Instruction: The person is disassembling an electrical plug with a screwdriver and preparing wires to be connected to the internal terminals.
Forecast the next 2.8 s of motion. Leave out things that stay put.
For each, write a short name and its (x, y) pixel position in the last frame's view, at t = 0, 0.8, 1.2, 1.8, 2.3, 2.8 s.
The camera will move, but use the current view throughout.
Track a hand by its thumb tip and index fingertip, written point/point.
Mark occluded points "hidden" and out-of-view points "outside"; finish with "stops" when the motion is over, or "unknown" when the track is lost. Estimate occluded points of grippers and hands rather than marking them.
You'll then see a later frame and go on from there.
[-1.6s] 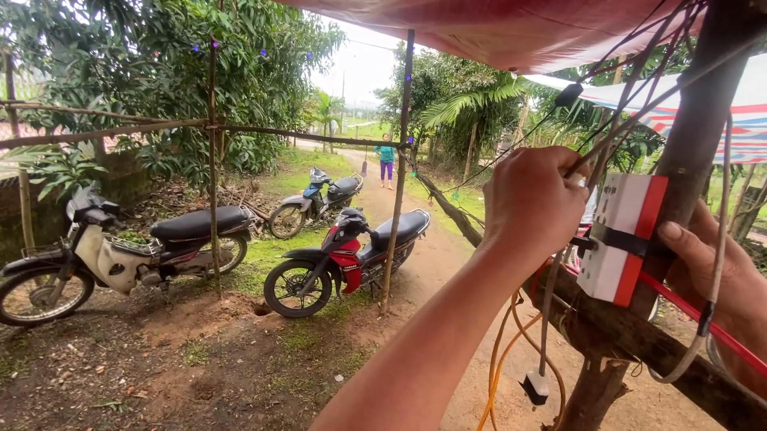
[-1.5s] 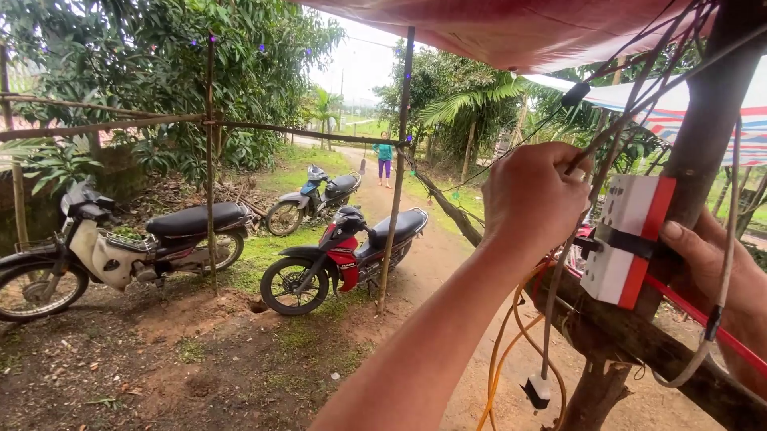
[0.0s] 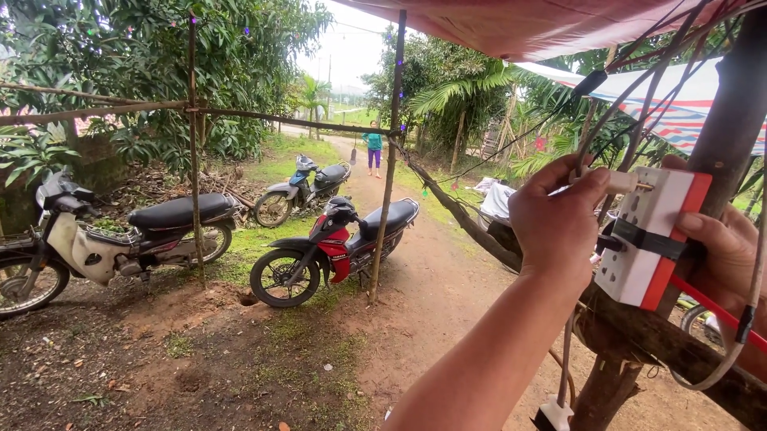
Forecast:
white plug with grey cord: (618, 181) (615, 187) (611, 185) (637, 197) (629, 197) (603, 209)
left hand: (599, 173)/(592, 159) (599, 181)/(590, 162) (591, 180)/(585, 165) (618, 194)/(608, 177) (610, 191)/(603, 183) (588, 202)/(580, 201)
right hand: (678, 223)/(666, 164) (668, 232)/(660, 174) (665, 231)/(655, 173) (676, 236)/(658, 198) (666, 228)/(642, 224) (638, 246)/(634, 235)

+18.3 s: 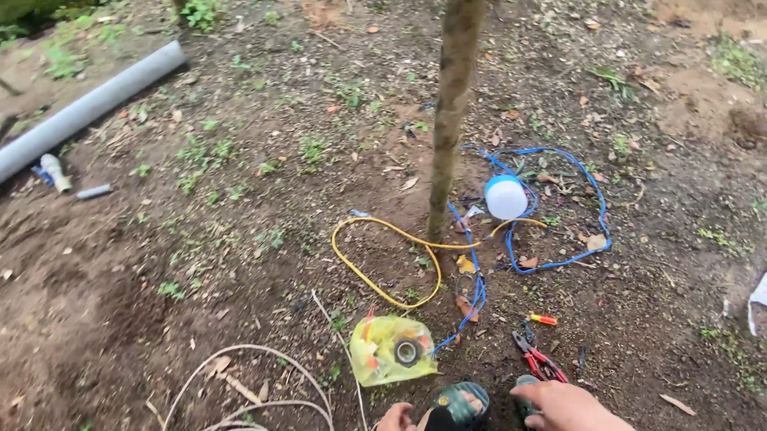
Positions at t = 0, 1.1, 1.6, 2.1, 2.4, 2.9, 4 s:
blue electrical wire: (472, 249) (472, 249) (478, 250) (472, 252) (471, 253) (466, 254) (462, 268)
left hand: (414, 425)/(411, 403) (414, 397)/(410, 378) (440, 364)/(442, 354) (472, 364)/(479, 357) (479, 373)/(487, 355) (484, 362)/(487, 352) (366, 376)/(357, 361)
right hand: (534, 424)/(516, 395) (513, 415)/(497, 386) (516, 416)/(501, 390) (509, 407)/(497, 389) (498, 398)/(496, 406) stops

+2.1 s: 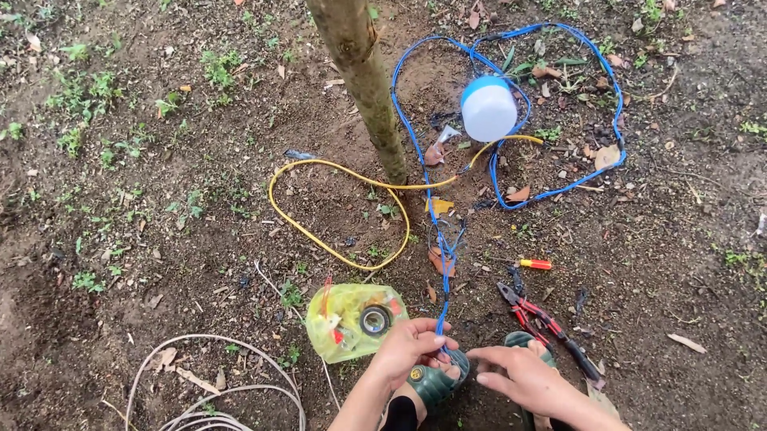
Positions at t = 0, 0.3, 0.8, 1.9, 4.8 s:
left hand: (440, 341)/(449, 329) (446, 355)/(457, 330) (448, 350)/(452, 338) (335, 344)/(325, 328) unknown
right hand: (484, 380)/(471, 357) (470, 374)/(468, 382) (472, 372)/(472, 383) (470, 374)/(473, 376) unknown

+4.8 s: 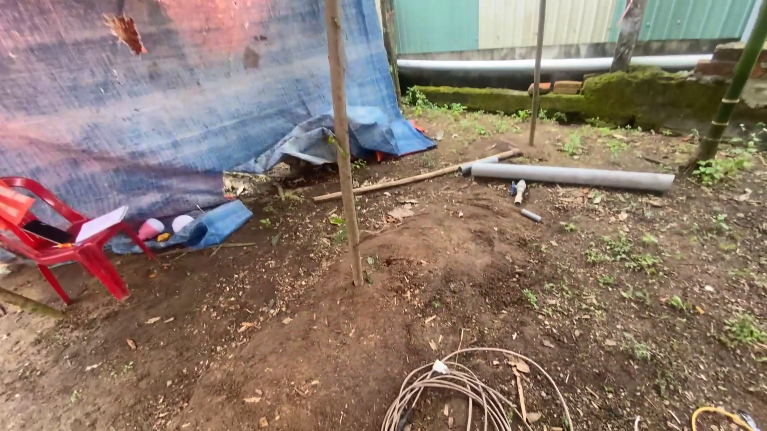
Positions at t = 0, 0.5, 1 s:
coiled beige cable: (461, 397) (461, 397) outside

